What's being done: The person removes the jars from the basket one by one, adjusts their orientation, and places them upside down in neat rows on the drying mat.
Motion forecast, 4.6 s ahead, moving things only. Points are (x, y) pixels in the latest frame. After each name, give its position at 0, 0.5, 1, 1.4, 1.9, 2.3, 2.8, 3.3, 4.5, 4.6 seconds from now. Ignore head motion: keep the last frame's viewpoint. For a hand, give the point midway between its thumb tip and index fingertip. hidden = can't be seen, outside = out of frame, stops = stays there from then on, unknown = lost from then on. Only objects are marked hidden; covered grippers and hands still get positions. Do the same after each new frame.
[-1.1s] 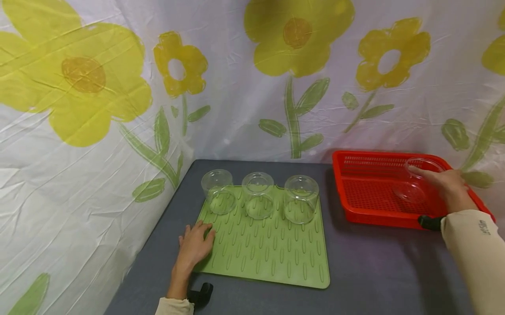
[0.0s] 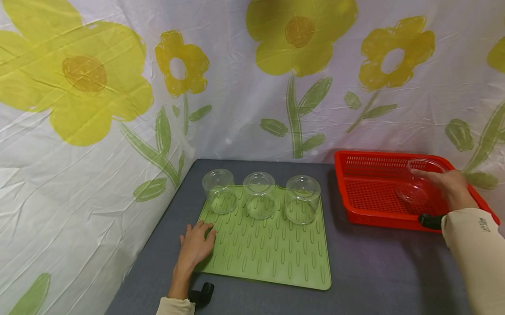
clear plastic jar: (419, 181) (420, 181) (420, 176) (413, 172) (401, 168) (391, 166) (375, 170) (355, 185) (316, 213) (316, 214)
right hand: (428, 172) (427, 172) (422, 166) (415, 162) (404, 159) (397, 154) (382, 155) (363, 168) (317, 201) (317, 202)

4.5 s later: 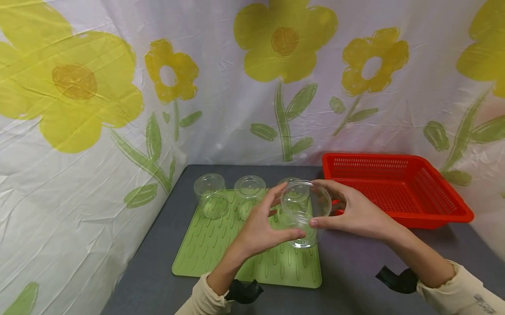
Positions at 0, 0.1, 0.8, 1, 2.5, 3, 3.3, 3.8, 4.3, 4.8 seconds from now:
clear plastic jar: (304, 212) (303, 212) (300, 214) (297, 214) (298, 220) (294, 224) (294, 227) (294, 226) (297, 223) (297, 221)
left hand: (292, 206) (292, 207) (289, 210) (285, 209) (276, 209) (279, 210) (287, 216) (284, 217) (268, 209) (266, 208)
right hand: (305, 200) (304, 201) (302, 204) (303, 205) (299, 216) (295, 226) (294, 229) (295, 228) (308, 217) (309, 214)

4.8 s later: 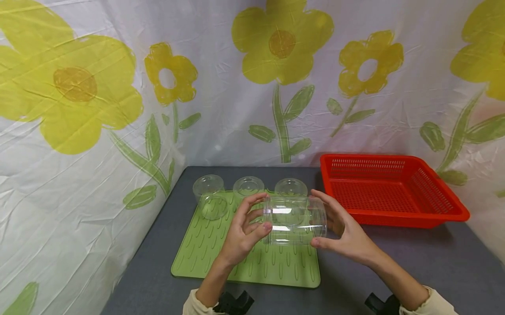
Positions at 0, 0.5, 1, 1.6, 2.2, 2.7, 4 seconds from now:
clear plastic jar: (295, 220) (295, 220) (294, 229) (294, 232) (295, 229) (293, 224) (297, 230)
left hand: (264, 207) (264, 208) (282, 224) (294, 237) (291, 231) (284, 224) (239, 222)
right hand: (307, 214) (306, 214) (298, 224) (293, 225) (291, 223) (298, 216) (297, 219)

